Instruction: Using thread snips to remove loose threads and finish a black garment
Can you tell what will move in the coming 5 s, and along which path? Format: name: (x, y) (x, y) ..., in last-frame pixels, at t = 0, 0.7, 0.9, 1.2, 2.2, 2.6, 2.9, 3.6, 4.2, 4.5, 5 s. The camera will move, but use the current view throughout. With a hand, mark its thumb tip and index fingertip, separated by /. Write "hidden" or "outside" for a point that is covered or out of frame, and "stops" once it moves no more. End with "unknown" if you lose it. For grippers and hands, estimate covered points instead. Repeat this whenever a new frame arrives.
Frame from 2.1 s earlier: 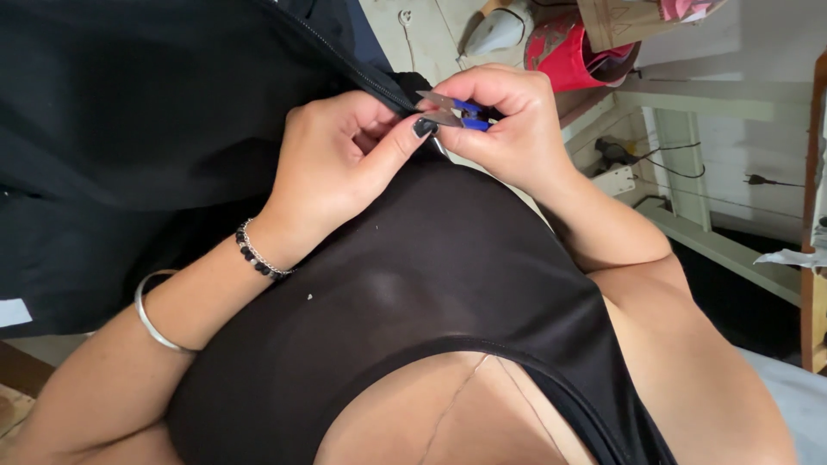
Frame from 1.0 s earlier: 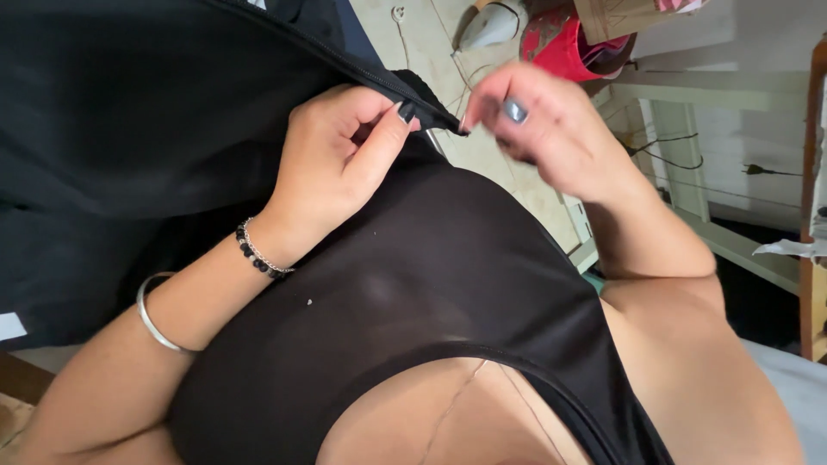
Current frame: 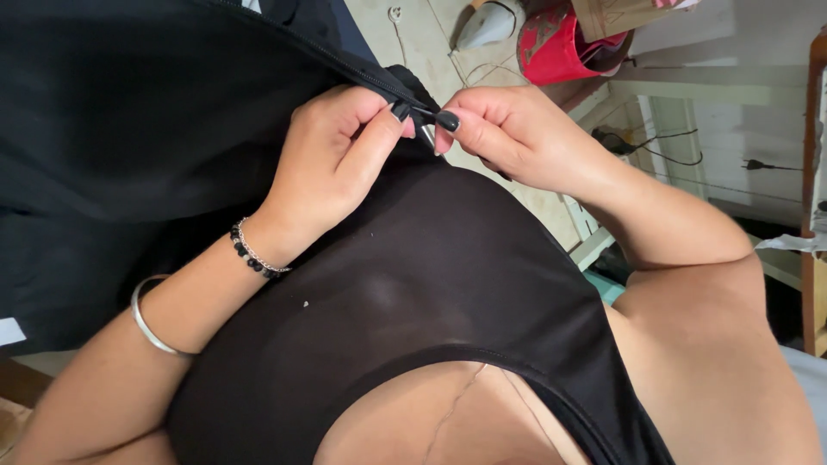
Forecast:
blue-handled thread snips: (433, 115) (487, 106) (459, 110) (440, 125) (454, 116) (483, 111) (452, 142) (440, 129) (431, 132) (485, 120) (447, 130)
black zippered garment: (162, 133) (164, 137) (165, 135) (167, 135) (171, 133) (173, 133) (177, 131) (174, 133) (179, 134) (174, 135) (170, 138)
left hand: (396, 115)/(409, 139) (396, 126)/(397, 154) (390, 123)/(380, 153) (390, 129)/(377, 156) (407, 125)/(380, 160) (401, 121)/(406, 142) (401, 111)/(408, 140) (403, 114)/(411, 139) (402, 116)/(411, 143) (392, 115)/(404, 140) (394, 128)/(376, 161)
right hand: (446, 117)/(441, 154) (438, 126)/(434, 91) (424, 117)/(422, 109) (430, 131)/(424, 112) (420, 123)/(420, 115) (448, 114)/(441, 109) (473, 137)/(448, 175) (458, 133)/(446, 174) (442, 135)/(453, 176) (467, 131)/(455, 142) (420, 125)/(415, 115)

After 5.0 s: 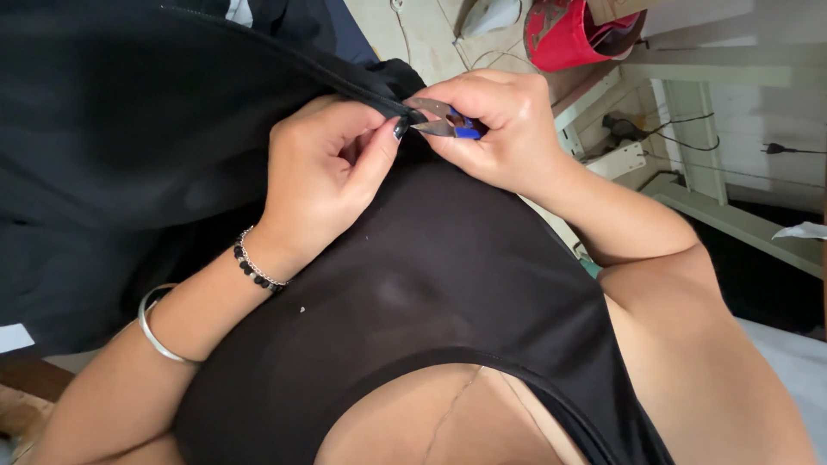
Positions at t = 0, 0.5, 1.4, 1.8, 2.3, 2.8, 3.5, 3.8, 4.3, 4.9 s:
blue-handled thread snips: (448, 121) (462, 102) (472, 110) (468, 120) (438, 116) (453, 102) (456, 102) (450, 105) (453, 95) (462, 87)
left hand: (392, 121)/(375, 156) (396, 131)/(387, 153) (400, 122)/(398, 132) (394, 120)/(388, 136) (392, 119)/(386, 141) (401, 121)/(398, 131) (400, 113)/(390, 118) (389, 108)/(386, 121) (397, 111)/(382, 131) (398, 100)/(385, 125)
right hand: (421, 117)/(415, 107) (422, 106)/(423, 112) (421, 109)/(428, 103) (419, 118)/(425, 112) (417, 117)/(419, 100) (427, 108)/(421, 104) (425, 106)/(422, 98) (418, 106)/(419, 95) (424, 102)/(420, 98) (419, 87)/(419, 90)

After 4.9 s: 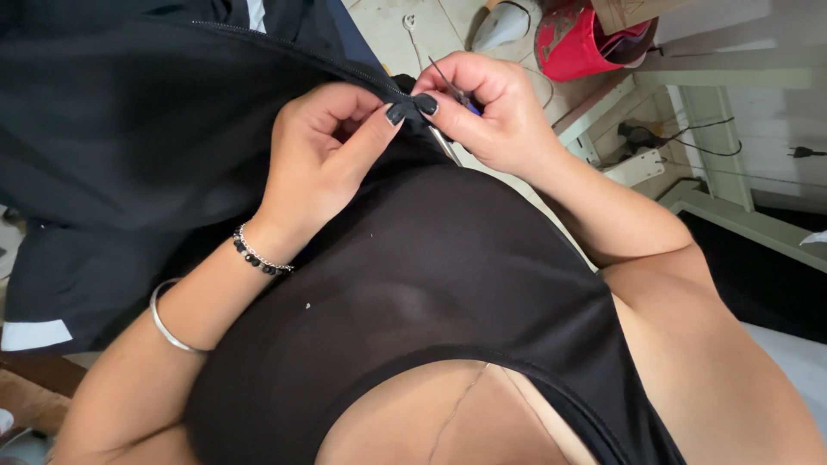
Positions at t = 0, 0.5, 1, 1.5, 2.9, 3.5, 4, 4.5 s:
blue-handled thread snips: (461, 97) (464, 104) (489, 85) (443, 130) (432, 134) (440, 133) (459, 121) (453, 114)
black zippered garment: (181, 142) (180, 141) (177, 149) (174, 164) (189, 159) (188, 156) stops
left hand: (398, 111)/(388, 134) (403, 106)/(386, 134) (394, 106)/(384, 141) (399, 112)/(391, 140) (402, 121)/(395, 146) (399, 126)/(396, 144) (396, 130)/(397, 142) (391, 136)/(381, 156)
right hand: (419, 98)/(420, 101) (424, 104)/(425, 105) (477, 106)/(459, 89) (457, 130)/(445, 166) (446, 139)/(452, 171) (453, 137)/(456, 172) (434, 124)/(423, 114) (423, 118)/(423, 118)

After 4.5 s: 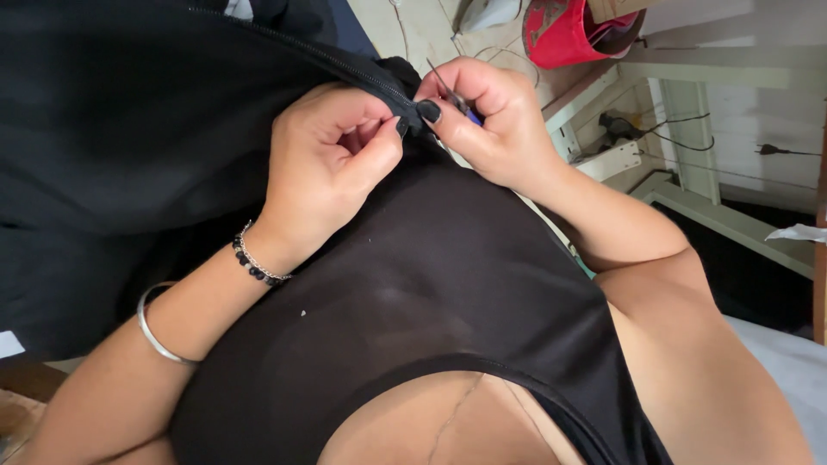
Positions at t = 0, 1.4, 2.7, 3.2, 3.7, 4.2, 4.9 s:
blue-handled thread snips: (459, 102) (468, 96) (466, 115) (440, 116) (456, 97) (451, 83) outside
black zippered garment: (163, 137) (161, 131) (152, 136) (157, 136) (161, 133) (131, 125) (33, 133)
left hand: (393, 125)/(382, 146) (407, 118)/(399, 142) (395, 117)/(394, 127) (392, 119)/(389, 132) (391, 122)/(377, 140) (333, 80)/(326, 87) (320, 83)/(296, 10)
right hand: (426, 106)/(425, 106) (427, 97)/(424, 101) (419, 112)/(420, 97) (420, 114)/(419, 100) (422, 103)/(424, 106) (427, 90)/(431, 64) (425, 4)/outside

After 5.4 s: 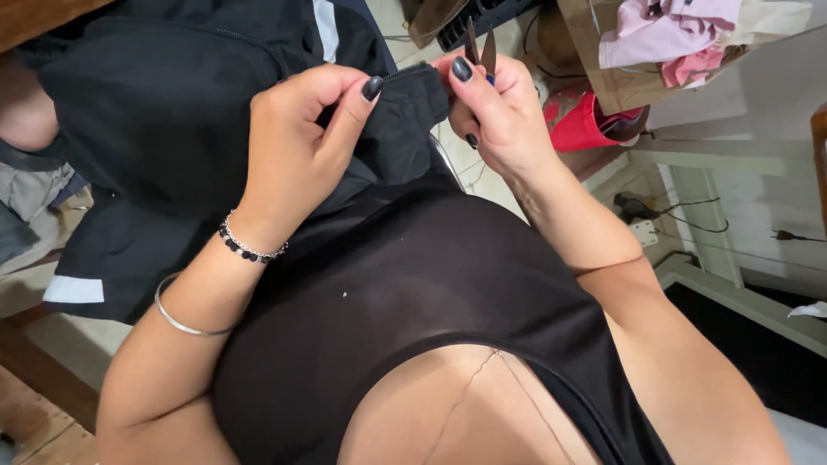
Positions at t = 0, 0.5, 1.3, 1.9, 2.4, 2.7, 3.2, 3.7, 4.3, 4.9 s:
blue-handled thread snips: (482, 62) (492, 107) (495, 151) (483, 146) (488, 133) (483, 133) (481, 122) (480, 132) (476, 126) (482, 125)
black zippered garment: (200, 136) (197, 144) (216, 151) (251, 149) (250, 143) (253, 135) stops
left hand: (369, 84)/(373, 101) (371, 90)/(381, 84) (415, 132)/(421, 146) (427, 136)/(430, 154) (427, 136)/(433, 147) (430, 137)/(432, 146) (432, 135)/(431, 144) (429, 132)/(422, 151) (433, 133)/(424, 149) (436, 130)/(430, 145)
right hand: (455, 69)/(432, 77) (439, 106)/(447, 103) (467, 124)/(451, 118) (451, 134)/(444, 125) (451, 128)/(444, 130) (447, 133)/(444, 128) (450, 127)/(446, 129) (447, 132)/(445, 130) (452, 130)/(443, 123) (446, 123)/(445, 116)

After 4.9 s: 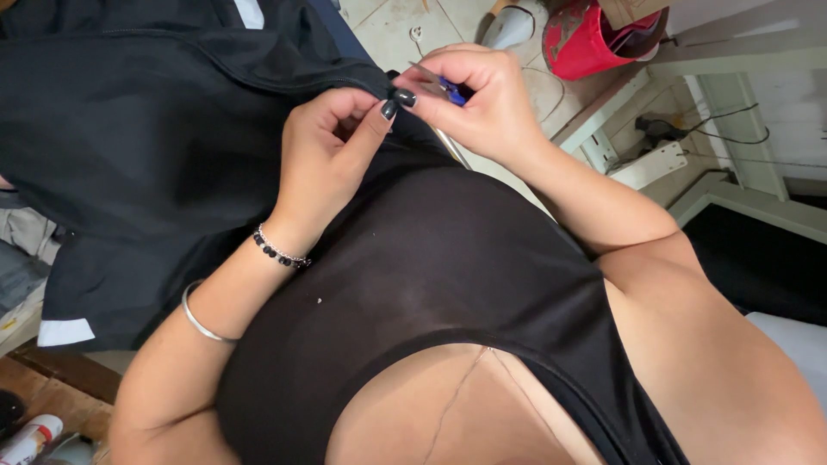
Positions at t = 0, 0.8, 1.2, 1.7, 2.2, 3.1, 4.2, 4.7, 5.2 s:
blue-handled thread snips: (446, 88) (430, 104) (435, 93) (443, 88) (426, 108) (439, 90) (424, 124) stops
black zippered garment: (189, 149) (179, 154) (166, 173) (172, 162) (184, 160) stops
left hand: (390, 106)/(389, 123) (373, 104)/(377, 118) (370, 109)/(370, 129) (376, 109)/(376, 130) (377, 112)/(379, 136) (380, 112)/(381, 122) (389, 120)/(391, 137) (393, 122)/(397, 142) (389, 124)/(388, 144)
right hand: (404, 94)/(402, 85) (401, 101)/(397, 89) (400, 93)/(403, 96) (406, 93)/(412, 100) (392, 104)/(399, 91) (404, 96)/(405, 96) (438, 134)/(427, 133) stops

